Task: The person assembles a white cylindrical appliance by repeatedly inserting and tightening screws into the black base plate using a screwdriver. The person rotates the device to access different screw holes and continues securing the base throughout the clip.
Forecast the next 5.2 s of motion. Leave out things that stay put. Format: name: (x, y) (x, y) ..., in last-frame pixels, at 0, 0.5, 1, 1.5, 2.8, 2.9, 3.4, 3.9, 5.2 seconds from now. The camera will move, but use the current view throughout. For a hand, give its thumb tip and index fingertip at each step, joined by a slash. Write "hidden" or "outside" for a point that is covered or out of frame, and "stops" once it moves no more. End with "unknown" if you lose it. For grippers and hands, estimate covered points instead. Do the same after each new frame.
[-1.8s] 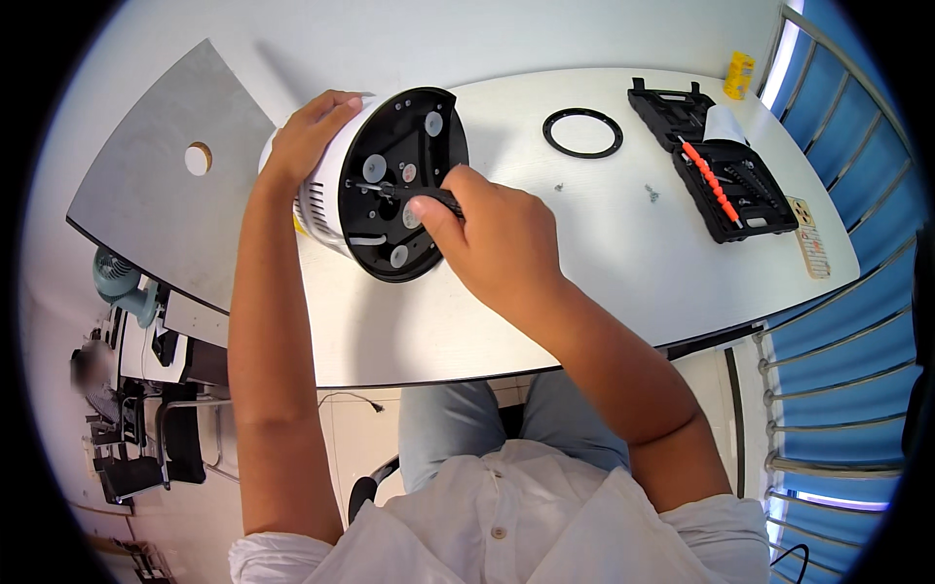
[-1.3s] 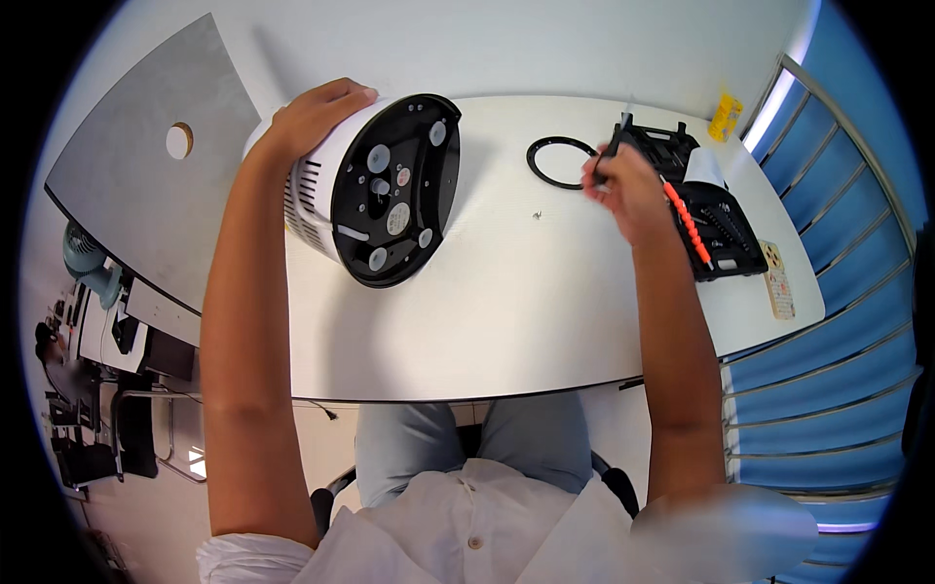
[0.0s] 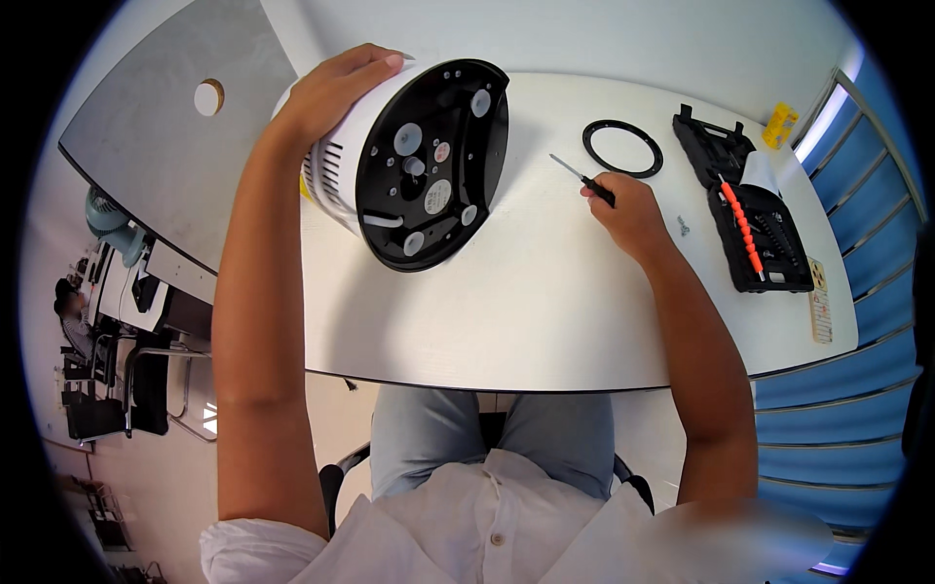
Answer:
white cylindrical appliance with black base: (402, 161) (379, 182) (357, 199) (348, 202) (401, 137) (395, 141) (372, 142) (373, 120) (415, 123)
black-handled screwdriver: (590, 184) (583, 191) (579, 193) (519, 178) (505, 207) (505, 203) (510, 191) (521, 179) (429, 260)
left hand: (396, 62)/(397, 63) (325, 112)/(340, 86) (284, 186)/(290, 131) (303, 303)/(260, 250) (310, 248)/(308, 192) (309, 256)/(349, 201) (315, 232)/(387, 179) (336, 200)/(409, 166) (357, 228)/(420, 171)
right hand: (590, 196)/(596, 198) (584, 206)/(590, 207) (577, 209)/(576, 211) (506, 188)/(505, 184) (484, 213)/(484, 214) (484, 213)/(485, 212) (491, 201)/(490, 200) (498, 188)/(499, 182) (438, 249)/(418, 241)

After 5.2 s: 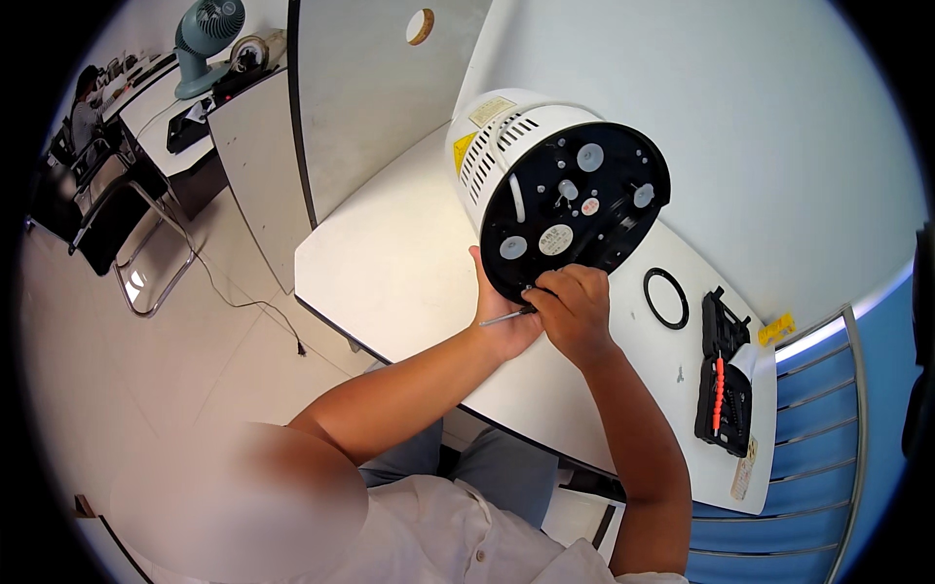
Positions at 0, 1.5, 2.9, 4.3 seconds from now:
black-handled screwdriver: (526, 310) (523, 305) (540, 326) (544, 328)
left hand: (466, 242)/(547, 235) (468, 238)/(550, 235) (484, 231)/(548, 238) (485, 237)/(552, 242)
right hand: (535, 305)/(530, 292) (529, 289)/(529, 279) (540, 343)/(551, 325) (538, 346)/(559, 330)

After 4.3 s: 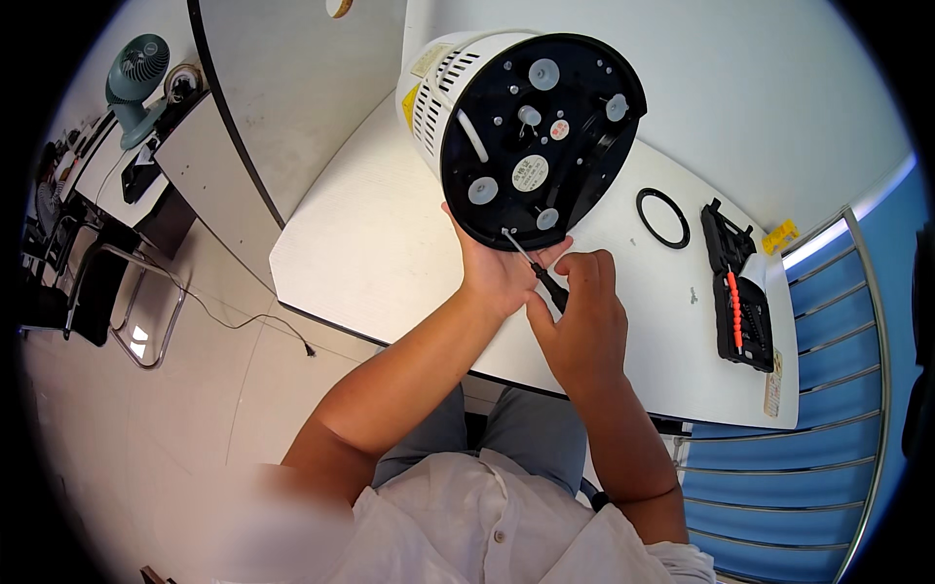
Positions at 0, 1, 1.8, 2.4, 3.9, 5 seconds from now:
black-handled screwdriver: (542, 274) (542, 278) (554, 270) (541, 261) (543, 273) (562, 268)
left hand: (460, 192)/(532, 182) (464, 191)/(532, 180) (439, 207)/(539, 179) (449, 225)/(536, 184) (448, 203)/(545, 192) (466, 199)/(558, 192)
right hand: (540, 295)/(559, 273) (550, 303)/(560, 285) (560, 306)/(576, 277) (556, 296)/(563, 272) (557, 306)/(573, 271) (569, 290)/(579, 268)

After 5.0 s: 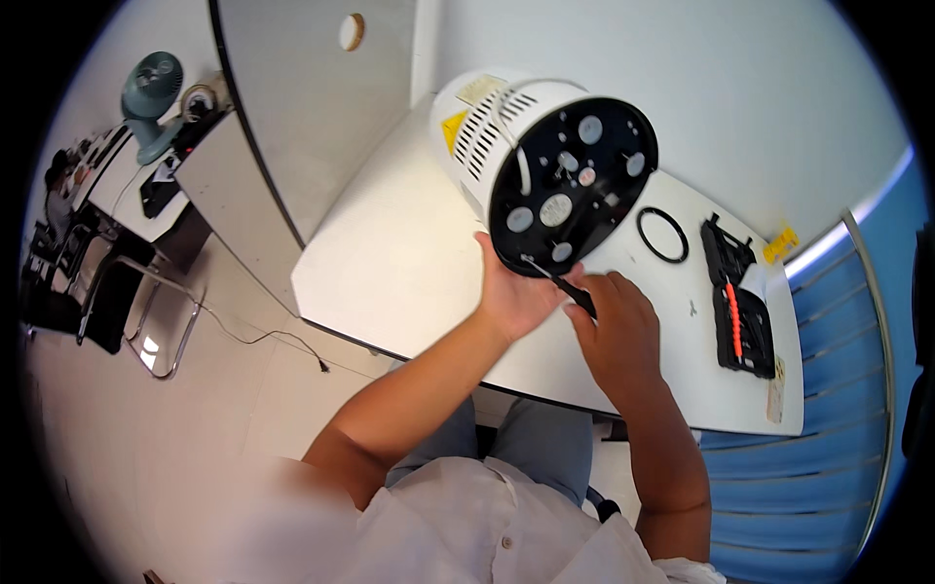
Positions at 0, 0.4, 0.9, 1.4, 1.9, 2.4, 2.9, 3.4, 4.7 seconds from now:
white cylindrical appliance with black base: (545, 168) (534, 164) (529, 146) (527, 147) (532, 151) (539, 154) (541, 155) (550, 159) (555, 165)
black-handled screwdriver: (565, 288) (557, 287) (557, 257) (525, 253) (524, 256) (533, 269) (529, 258) (545, 266) (551, 275)
small silver screw: (523, 258) (516, 256) (513, 230) (498, 226) (499, 228) (503, 230) (503, 230) (516, 235) (526, 243)
left hand: (478, 225)/(562, 217) (496, 221)/(559, 213) (474, 193)/(538, 175) (455, 195)/(528, 180) (470, 200)/(527, 190) (462, 202)/(537, 189) (462, 200)/(537, 189) (477, 200)/(551, 184) (490, 217)/(565, 210)
right hand: (571, 308)/(580, 287) (566, 304)/(574, 288) (570, 272)/(575, 258) (539, 285)/(546, 257) (544, 273)/(546, 266) (550, 293)/(555, 269) (548, 279)/(550, 277) (558, 288)/(564, 266) (560, 290)/(566, 284)

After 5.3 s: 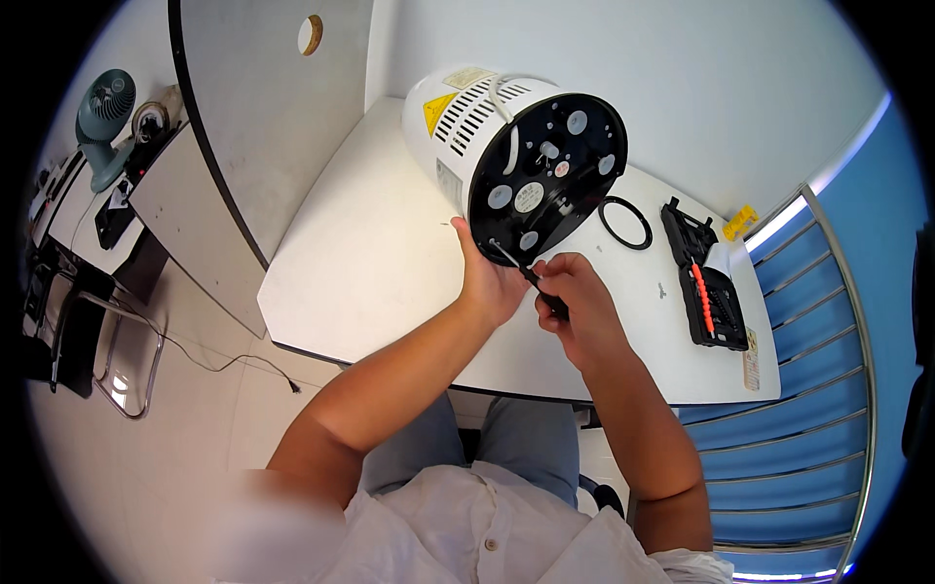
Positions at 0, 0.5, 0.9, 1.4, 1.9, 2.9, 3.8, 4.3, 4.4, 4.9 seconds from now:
white cylindrical appliance with black base: (516, 161) (519, 162) (525, 165) (534, 168) (537, 175) (535, 174) stops
black-handled screwdriver: (533, 279) (539, 282) (553, 275) (558, 280) (558, 280) (565, 285) stops
small silver screw: (492, 241) (505, 244) (519, 246) (530, 252) (524, 254) (529, 255) stops
left hand: (445, 212)/(523, 199) (457, 215)/(527, 209) (469, 218)/(549, 218) (483, 220)/(561, 229) (496, 223)/(561, 237) (499, 225)/(569, 241) (503, 228)/(570, 247) stops
right hand: (542, 283)/(545, 269) (545, 313)/(545, 283) (564, 294)/(567, 277) (572, 303)/(578, 299) (566, 291)/(557, 292) (575, 293)/(560, 304) (562, 289)/(553, 304) (578, 296)/(582, 283) (584, 302)/(583, 287) (574, 284)/(560, 303)

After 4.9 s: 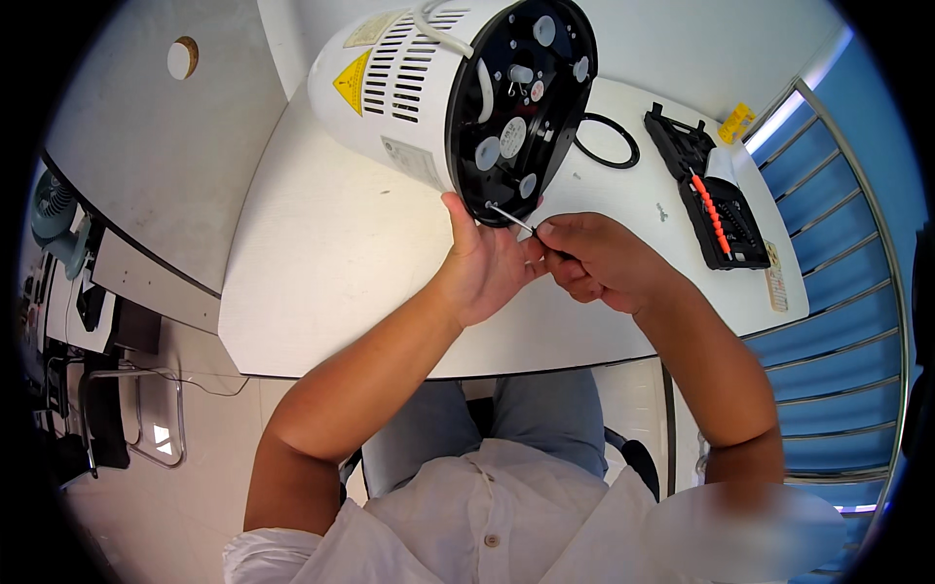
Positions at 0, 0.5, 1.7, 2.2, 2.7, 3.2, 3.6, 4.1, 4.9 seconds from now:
black-handled screwdriver: (533, 231) (614, 159) (549, 107) (463, 117) (454, 116) (447, 118) (450, 129) (551, 107) (506, 150)
small silver screw: (488, 204) (467, 203) (458, 210) (458, 209) (458, 208) (458, 206) (455, 204) (452, 202) (459, 198)
left hand: (432, 188)/(540, 185) (402, 183)/(517, 177) (398, 186)/(504, 166) (398, 184)/(503, 166) (405, 177)/(506, 160) (412, 176)/(506, 158) (415, 173)/(510, 156) (400, 177)/(505, 159) (393, 178)/(510, 154)
right hand: (544, 229)/(533, 255) (602, 162)/(606, 168) (526, 144)/(521, 138) (443, 136)/(432, 123) (435, 140)/(426, 128) (432, 135)/(430, 120) (435, 136)/(444, 123) (498, 118)/(498, 96) (533, 177)/(535, 155)

